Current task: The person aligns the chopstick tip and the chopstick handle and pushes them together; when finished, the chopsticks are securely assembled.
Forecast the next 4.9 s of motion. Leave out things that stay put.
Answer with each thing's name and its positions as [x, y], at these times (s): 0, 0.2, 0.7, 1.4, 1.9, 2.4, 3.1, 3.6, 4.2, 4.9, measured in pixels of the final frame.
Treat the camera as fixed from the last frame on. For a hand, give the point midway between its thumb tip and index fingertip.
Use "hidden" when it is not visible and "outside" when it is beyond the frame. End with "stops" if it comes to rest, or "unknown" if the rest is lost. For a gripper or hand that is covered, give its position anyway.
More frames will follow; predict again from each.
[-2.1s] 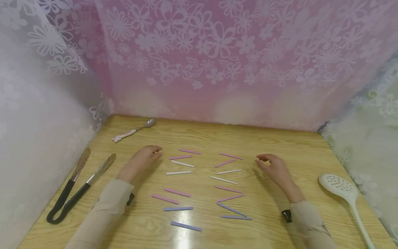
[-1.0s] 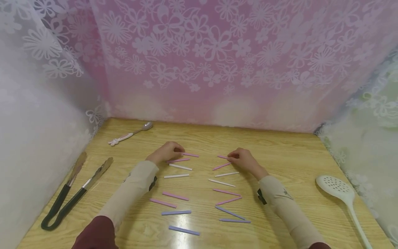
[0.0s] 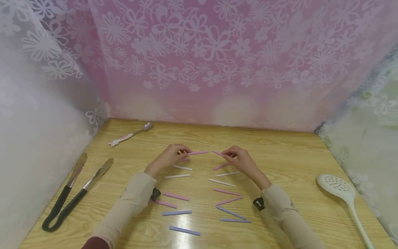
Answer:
pink chopstick tip: [222, 155] [221, 155] [219, 156] [218, 156] [217, 156] [216, 154] [213, 152] [212, 156] stops
left hand: [195, 154] [195, 154] [195, 154] [199, 156] [198, 155] [196, 153] [190, 151] [189, 155] [187, 153] [183, 161]
right hand: [226, 156] [226, 157] [223, 157] [222, 157] [220, 157] [222, 156] [222, 153] [220, 156] [222, 155] [228, 166]

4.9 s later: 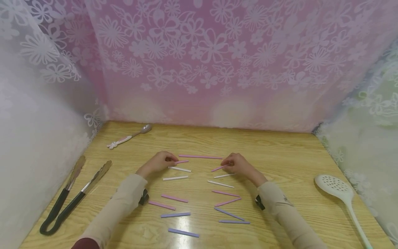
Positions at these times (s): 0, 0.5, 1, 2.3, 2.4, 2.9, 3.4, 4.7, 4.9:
pink chopstick handle: [178, 163] [179, 162] [186, 161] [192, 162] [191, 162] [193, 163] [193, 164] [189, 158] [187, 159]
pink chopstick tip: [222, 167] [222, 166] [214, 163] [210, 161] [210, 161] [211, 164] [211, 165] [211, 160] [210, 161]
left hand: [181, 162] [183, 161] [189, 160] [192, 162] [193, 162] [194, 164] [195, 165] [189, 158] [187, 159]
right hand: [227, 167] [225, 166] [217, 164] [213, 162] [213, 162] [214, 165] [213, 166] [221, 162] [221, 163]

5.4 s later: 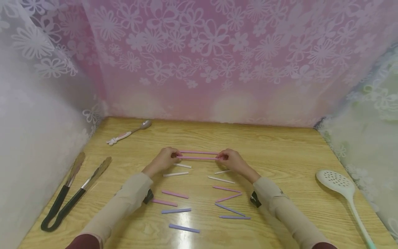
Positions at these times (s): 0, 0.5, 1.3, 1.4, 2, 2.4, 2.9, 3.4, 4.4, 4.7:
white chopstick handle: [182, 165] [182, 165] [182, 165] [182, 165] [182, 165] [181, 165] [181, 166] [189, 163] [193, 165] [193, 166]
white chopstick tip: [225, 172] [225, 172] [225, 172] [225, 172] [225, 172] [226, 172] [226, 173] [220, 167] [215, 168] [215, 168]
left hand: [186, 158] [186, 157] [186, 156] [185, 156] [179, 162] [180, 165] [181, 164] [188, 163] [191, 165] [192, 166]
right hand: [221, 160] [221, 159] [222, 158] [224, 156] [230, 169] [229, 171] [229, 172] [223, 167] stops

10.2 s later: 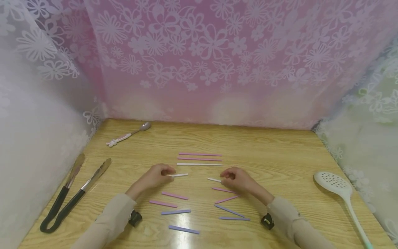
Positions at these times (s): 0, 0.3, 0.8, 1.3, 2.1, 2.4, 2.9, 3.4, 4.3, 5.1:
white chopstick handle: [176, 176] [176, 175] [178, 176] [186, 172] [190, 173] [192, 174] [193, 174] [193, 172] [188, 171] [188, 171]
white chopstick tip: [220, 181] [220, 180] [221, 179] [212, 174] [213, 174] [214, 174] [214, 175] [214, 174] [213, 172] [211, 171]
left hand: [179, 175] [178, 176] [179, 176] [188, 173] [191, 173] [192, 174] [193, 175] [193, 174] [185, 171] [186, 171]
right hand: [225, 179] [226, 181] [225, 180] [218, 175] [216, 176] [216, 176] [217, 176] [217, 176] [221, 174] [220, 172]

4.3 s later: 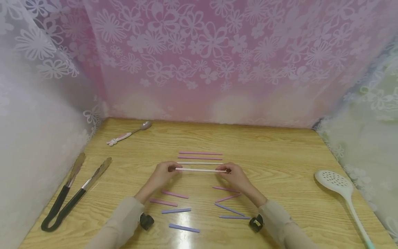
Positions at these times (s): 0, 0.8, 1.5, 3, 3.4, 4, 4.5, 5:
pink chopstick handle: [175, 194] [175, 194] [175, 194] [175, 194] [176, 195] [177, 190] [187, 186] [188, 184]
pink chopstick tip: [226, 190] [226, 190] [226, 190] [226, 190] [224, 189] [222, 188] [212, 187] [212, 186]
left hand: [186, 170] [186, 170] [186, 169] [181, 190] [181, 193] [182, 189] [189, 186] [191, 185]
right hand: [221, 173] [220, 171] [220, 171] [226, 185] [226, 189] [224, 188] [214, 188] [215, 186]

